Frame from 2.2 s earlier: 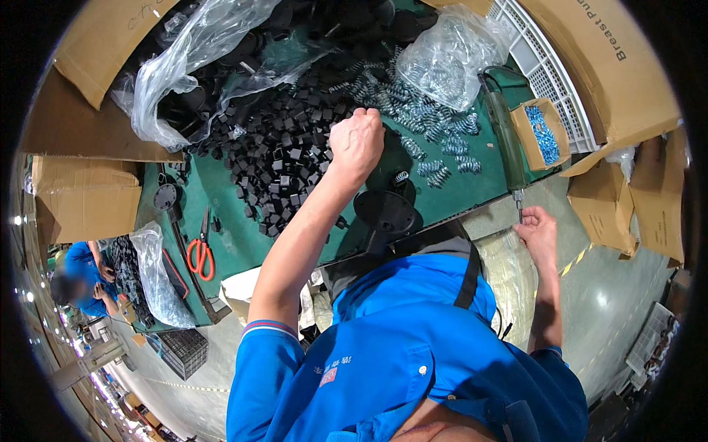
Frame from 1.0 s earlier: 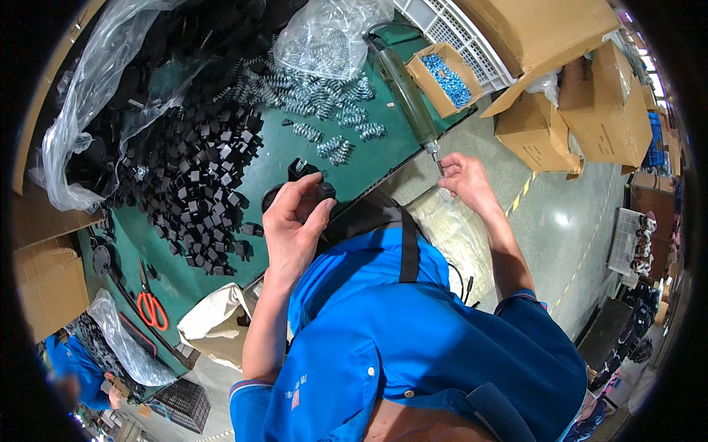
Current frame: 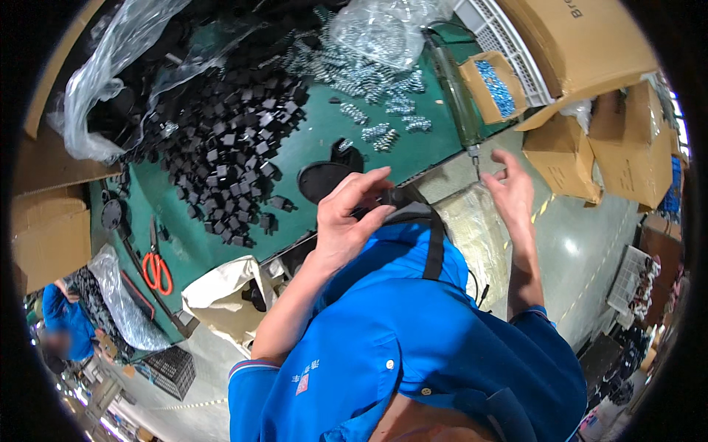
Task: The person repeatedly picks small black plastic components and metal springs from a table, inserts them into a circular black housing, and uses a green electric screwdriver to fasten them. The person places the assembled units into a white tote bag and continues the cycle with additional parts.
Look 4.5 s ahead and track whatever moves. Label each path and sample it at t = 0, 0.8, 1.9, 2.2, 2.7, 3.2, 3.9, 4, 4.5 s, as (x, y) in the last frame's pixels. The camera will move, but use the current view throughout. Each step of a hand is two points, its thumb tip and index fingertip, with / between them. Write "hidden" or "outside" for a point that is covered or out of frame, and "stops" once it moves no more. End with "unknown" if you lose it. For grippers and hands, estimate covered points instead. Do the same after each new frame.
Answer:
circular black housing: (326, 179) (341, 185) (356, 219) (340, 201) (352, 196) (318, 185) (315, 192) stops
small black plastic component: (392, 197) (367, 134) (366, 173) (354, 167) (349, 172) (359, 164) hidden hidden hidden
left hand: (387, 211)/(387, 171) (339, 178)/(312, 149) (339, 185)/(356, 178) (332, 182)/(333, 163) (350, 187)/(341, 159) (357, 179)/(346, 160) (362, 178)/(353, 154) stops
right hand: (489, 175)/(494, 156) (367, 142)/(369, 128) (370, 187)/(367, 169) (356, 183)/(356, 160) (369, 172)/(359, 163) (439, 110)/(468, 79) (407, 98)/(415, 52) (401, 96)/(411, 54) (385, 113)/(397, 72)

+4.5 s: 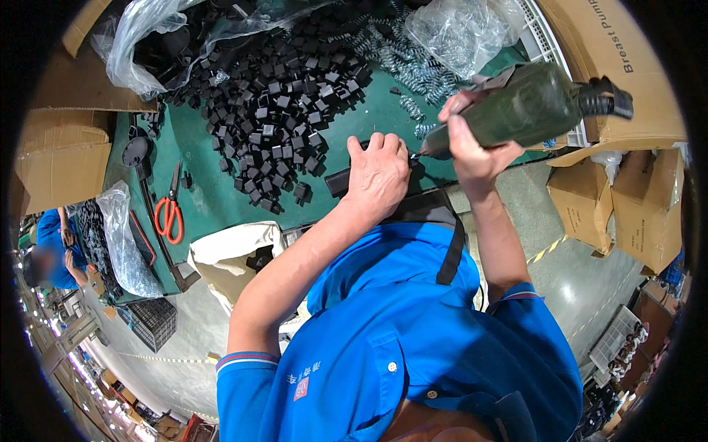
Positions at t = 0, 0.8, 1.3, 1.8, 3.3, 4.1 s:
green electric screwdriver: (509, 114) (521, 94) (509, 118) stops
circular black housing: (356, 175) (369, 172) (254, 276) hidden hidden hidden
left hand: (402, 171)/(399, 149) (400, 172)/(396, 144) (245, 274)/(234, 273) (238, 59)/(223, 61) (445, 113)/(446, 109) (424, 127)/(421, 111)
right hand: (450, 116)/(471, 81) (496, 109)/(508, 86) (544, 123)/(550, 123) (541, 126)/(545, 127) (508, 211)/(509, 206) (527, 201)/(540, 190)

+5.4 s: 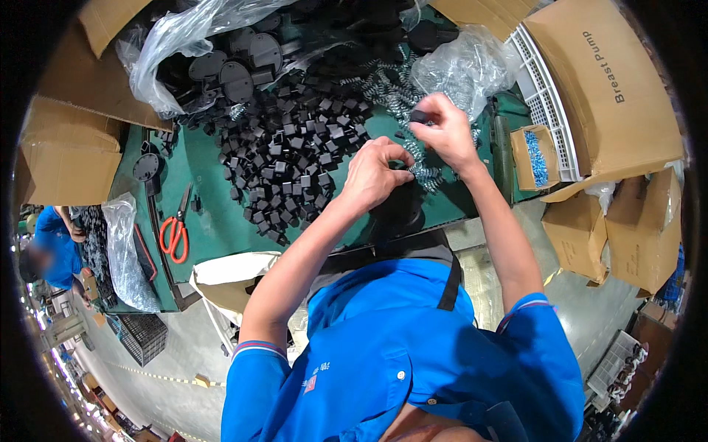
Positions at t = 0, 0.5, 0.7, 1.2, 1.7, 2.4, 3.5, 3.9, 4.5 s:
green electric screwdriver: (502, 155) (502, 155) (502, 155) (502, 155) (502, 155) (502, 155) (502, 155) (502, 155) (522, 156)
circular black housing: (395, 207) (395, 207) (396, 208) (396, 213) (395, 214) (410, 232) (393, 221) (358, 214) (355, 213)
small black plastic component: (419, 117) (424, 169) (423, 170) (426, 169) (413, 182) (413, 197) (391, 197) (395, 198) (399, 197)
metal coil spring: (407, 169) (407, 177) (406, 177) (408, 177) (391, 187) hidden hidden hidden hidden
left hand: (405, 177)/(403, 163) (401, 186)/(398, 172) (401, 186)/(398, 173) (401, 186)/(398, 174) (380, 187)/(383, 188) (391, 212)/(404, 204) (387, 213)/(380, 193) (387, 212)/(379, 195) (392, 210)/(390, 186)
right hand: (414, 129)/(417, 116) (420, 179)/(427, 164) (418, 178)/(427, 165) (418, 178)/(427, 165) (404, 186)/(413, 176) (409, 207)/(416, 195) (407, 204)/(399, 193) (450, 190)/(457, 174) (503, 170)/(506, 143)

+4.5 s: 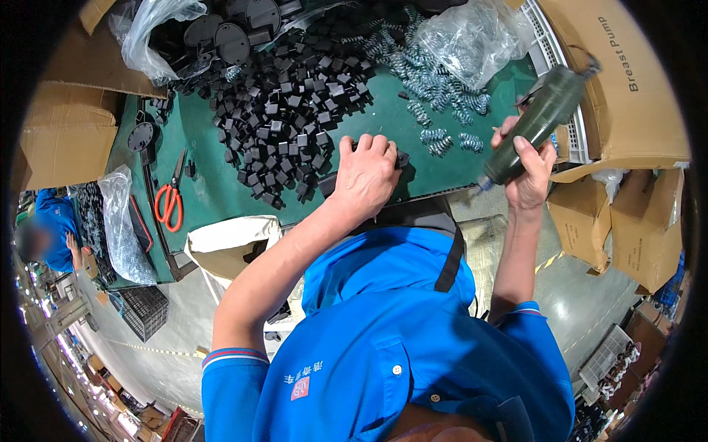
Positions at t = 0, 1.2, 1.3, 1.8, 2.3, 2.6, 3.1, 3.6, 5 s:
green electric screwdriver: (534, 124) (486, 135) (485, 138) (526, 99) (509, 123) stops
circular black housing: (354, 175) (353, 179) (353, 176) (377, 174) (241, 281) hidden hidden hidden hidden
circular black housing: hidden hidden hidden hidden hidden (194, 30) (199, 32) (393, 168) (397, 168)
left hand: (393, 174)/(392, 149) (393, 171)/(390, 158) (393, 172)/(392, 157) (391, 174)/(389, 144) (230, 257)/(220, 251) (206, 75)/(206, 77) (234, 40)/(222, 44) (383, 166)/(371, 142) (452, 116)/(452, 114)
right hand: (514, 136)/(517, 108) (408, 149)/(424, 110) (409, 153)/(422, 107) (503, 122)/(522, 101) (549, 139)/(553, 138) (550, 140)/(551, 142) (561, 142)/(560, 145) (506, 215)/(506, 210) (492, 211)/(498, 199)

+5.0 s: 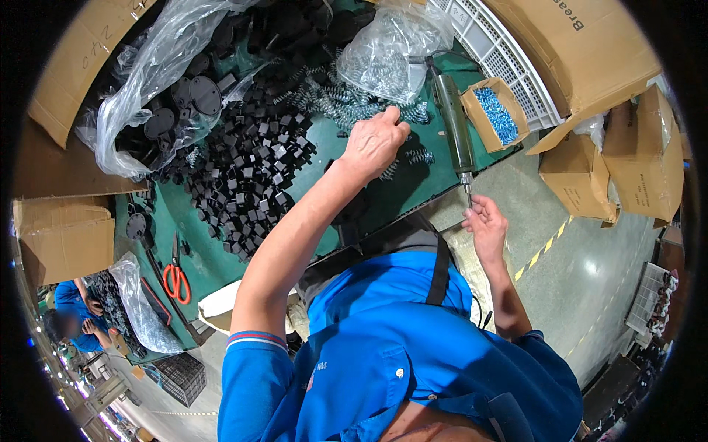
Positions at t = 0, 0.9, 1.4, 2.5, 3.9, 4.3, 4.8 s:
circular black housing: (350, 207) (350, 207) (350, 207) (350, 200) (358, 215) (360, 231) (349, 237)
small black plastic component: hidden hidden hidden (345, 151) (344, 183) (351, 193) (355, 202)
metal coil spring: hidden (364, 151) (332, 163) (341, 166) hidden hidden hidden
left hand: (395, 136)/(395, 134) (356, 161)/(352, 161) (332, 171)/(324, 159) (342, 171)/(333, 165) (336, 201)/(345, 189) (343, 216)/(347, 197) (344, 223)/(338, 203)
right hand: (467, 211)/(470, 198) (373, 150)/(370, 144) (312, 143)/(313, 127) (354, 159)/(340, 141) (350, 189)/(337, 171) (356, 203)/(350, 180) (359, 217)/(355, 197)

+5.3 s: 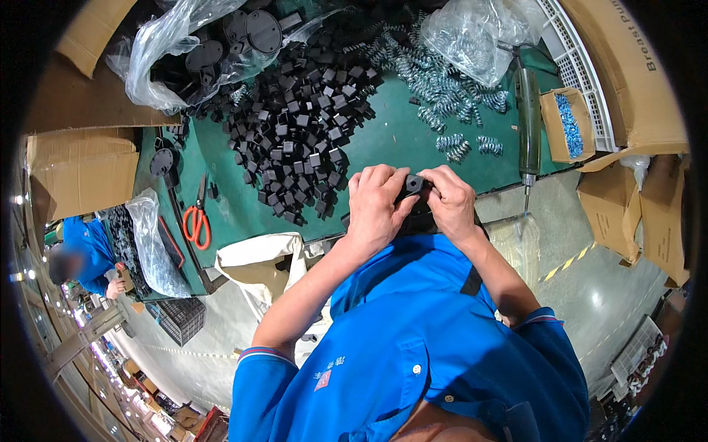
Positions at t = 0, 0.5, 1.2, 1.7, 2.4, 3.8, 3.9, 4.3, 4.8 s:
green electric screwdriver: (528, 122) (528, 122) (579, 139) (548, 151) (496, 141) (505, 147) (546, 113) (527, 122) (531, 121)
circular black housing: (414, 206) (381, 200) (370, 195) (357, 204) (358, 202) (360, 203) (361, 203) (294, 238) hidden
small black plastic component: (414, 183) (428, 179) (418, 181) (410, 183) hidden hidden (410, 184) hidden hidden
left hand: (411, 201)/(406, 171) (417, 196)/(415, 174) (414, 195)/(413, 173) (402, 198)/(401, 173) (408, 200)/(407, 174) (405, 200)/(405, 176) (403, 200)/(404, 173) (316, 238)/(304, 206) (258, 211)/(244, 201)
right hand: (431, 190)/(422, 176) (509, 137)/(532, 114) (561, 138)/(567, 112) (518, 147)/(534, 93) (450, 149)/(466, 92) (448, 188)/(437, 117) (503, 141)/(495, 98) (530, 137)/(547, 116) (567, 126)/(571, 124)

